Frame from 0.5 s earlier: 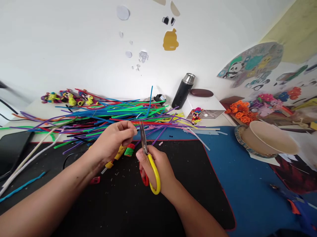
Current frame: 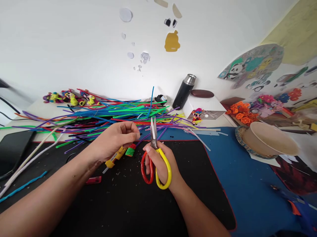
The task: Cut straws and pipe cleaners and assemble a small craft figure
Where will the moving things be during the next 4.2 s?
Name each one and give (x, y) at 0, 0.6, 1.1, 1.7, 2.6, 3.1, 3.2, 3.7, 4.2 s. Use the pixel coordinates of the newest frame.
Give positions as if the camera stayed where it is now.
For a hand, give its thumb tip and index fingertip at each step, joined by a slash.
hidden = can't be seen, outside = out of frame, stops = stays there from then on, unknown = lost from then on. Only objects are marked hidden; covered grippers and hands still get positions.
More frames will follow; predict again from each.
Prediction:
red and yellow handled scissors: (155, 150) (158, 148) (160, 148) (159, 147) (157, 148) (164, 144) (163, 145) (148, 156) (157, 148)
tiny black pipe cleaner piece: (140, 135) (148, 144) (147, 145) (148, 145) (148, 146) (144, 142) (144, 141) (142, 140) (145, 145)
left hand: (143, 138)/(137, 137) (150, 149)/(142, 149) (149, 149)/(142, 148) (149, 148)/(142, 148) (148, 150)/(143, 149) (144, 147)/(139, 146) (144, 146)/(139, 145) (146, 144)/(139, 142) (147, 149)/(139, 148)
right hand: (144, 145)/(145, 151) (149, 143)/(149, 147) (149, 144)/(151, 148) (149, 144)/(150, 147) (147, 147)/(150, 149) (153, 143)/(155, 145) (153, 142)/(155, 146) (135, 158)/(141, 159) (147, 144)/(147, 149)

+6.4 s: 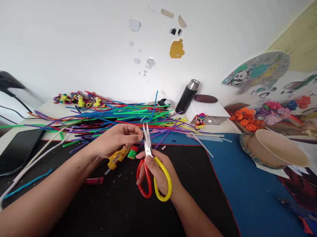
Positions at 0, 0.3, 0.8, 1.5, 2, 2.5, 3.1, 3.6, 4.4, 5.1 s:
red and yellow handled scissors: (150, 158) (146, 161) (144, 162) (142, 162) (139, 166) (145, 164) (150, 163) stops
tiny black pipe cleaner piece: (144, 138) (137, 132) (137, 131) (136, 131) (136, 130) (139, 133) (143, 134) stops
left hand: (144, 140)/(139, 140) (139, 135)/(134, 135) (138, 135)/(133, 135) (136, 134)/(133, 135) (137, 134)/(133, 135) (141, 138)/(135, 138) (146, 135)/(136, 139) (149, 135)/(130, 140) (149, 137)/(142, 137) (147, 138)/(142, 137)
right hand: (146, 153)/(137, 158) (148, 159)/(134, 158) (148, 168)/(134, 157) (150, 173)/(135, 153) (150, 166)/(130, 159) (139, 160)/(136, 160) (138, 158)/(142, 163) (138, 157)/(144, 162) stops

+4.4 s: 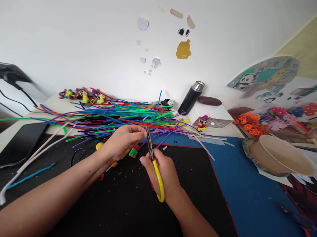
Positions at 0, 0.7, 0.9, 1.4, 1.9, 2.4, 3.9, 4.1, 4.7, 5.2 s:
red and yellow handled scissors: (153, 161) (153, 162) (153, 162) (153, 162) (151, 161) (148, 160) (193, 172) (190, 170) stops
tiny black pipe cleaner piece: (148, 134) (147, 134) (147, 134) (148, 134) (147, 132) (146, 132) (132, 126) (133, 128) (145, 136) (147, 134)
left hand: (152, 137)/(145, 136) (150, 137)/(144, 136) (149, 137)/(144, 136) (150, 137)/(145, 136) (151, 136)/(144, 135) (145, 135)/(143, 135) (135, 128)/(129, 130) (137, 130)/(130, 132) (148, 136)/(143, 138) (150, 133)/(145, 135)
right hand: (140, 156)/(146, 162) (140, 156)/(146, 162) (140, 157)/(147, 163) (141, 156)/(147, 164) (140, 156)/(140, 160) (143, 155)/(136, 156) (186, 173)/(190, 166) (193, 175)/(196, 173) (156, 148)/(155, 152) (150, 136)/(150, 138)

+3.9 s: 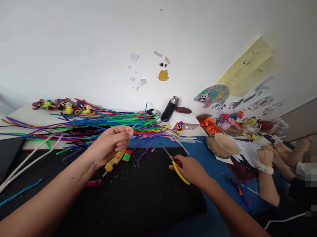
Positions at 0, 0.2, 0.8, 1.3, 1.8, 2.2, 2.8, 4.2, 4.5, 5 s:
tiny black pipe cleaner piece: (134, 132) (134, 134) (140, 139) (140, 138) (142, 142) (143, 143) (143, 143) (141, 143) stops
left hand: (137, 133)/(131, 135) (138, 135)/(131, 137) (144, 139)/(138, 141) (143, 137)/(138, 140) (145, 140)/(139, 143) (146, 141)/(140, 144) (146, 143)/(141, 145) (142, 144)/(138, 146) stops
right hand: (170, 166)/(173, 161) (175, 167)/(177, 165) (147, 149)/(146, 153) (143, 140)/(141, 142) (142, 144)/(141, 144) (144, 143)/(143, 146) (144, 143)/(144, 146) (144, 142)/(145, 146) (143, 144)/(142, 146) (142, 145)/(142, 147)

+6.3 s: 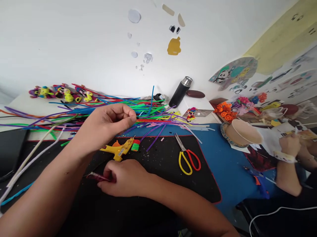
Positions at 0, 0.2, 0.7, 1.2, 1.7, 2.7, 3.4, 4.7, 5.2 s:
red lighter: (99, 178) (123, 156) (152, 134) (156, 137) (157, 144) (160, 145) (160, 143) (154, 145) (154, 145)
tiny black pipe cleaner piece: (136, 118) (139, 120) (146, 124) (152, 125) (155, 128) (154, 129) (153, 135) (155, 140) (154, 141)
left hand: (139, 120)/(133, 122) (142, 121)/(134, 123) (151, 124)/(144, 125) (158, 125)/(150, 126) (160, 128)/(152, 130) (158, 129)/(150, 130) (156, 137)/(150, 138) (156, 144)/(152, 144) (155, 144)/(151, 144)
right hand: (96, 188)/(106, 180) (114, 167)/(125, 163) (151, 133)/(151, 137) (155, 135)/(155, 139) (156, 135)/(153, 142) (157, 133)/(154, 142) (158, 134)/(158, 145) (148, 146)/(156, 151) (148, 146)/(155, 152)

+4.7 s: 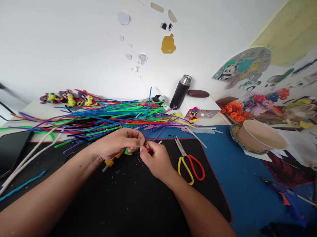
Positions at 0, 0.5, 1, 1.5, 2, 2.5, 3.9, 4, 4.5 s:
red lighter: (148, 148) (148, 148) (149, 147) (148, 147) (149, 147) (149, 146) (156, 140) stops
left hand: (145, 146)/(141, 147) (144, 147)/(140, 147) (143, 147)/(139, 147) (144, 146)/(139, 146) (143, 146)/(139, 145) (144, 139)/(138, 140) (146, 139)/(142, 141) stops
right hand: (139, 149)/(149, 156) (139, 149)/(148, 156) (142, 147)/(149, 154) (141, 148)/(148, 155) (141, 146)/(149, 154) (139, 144)/(149, 154) (147, 139)/(148, 140) stops

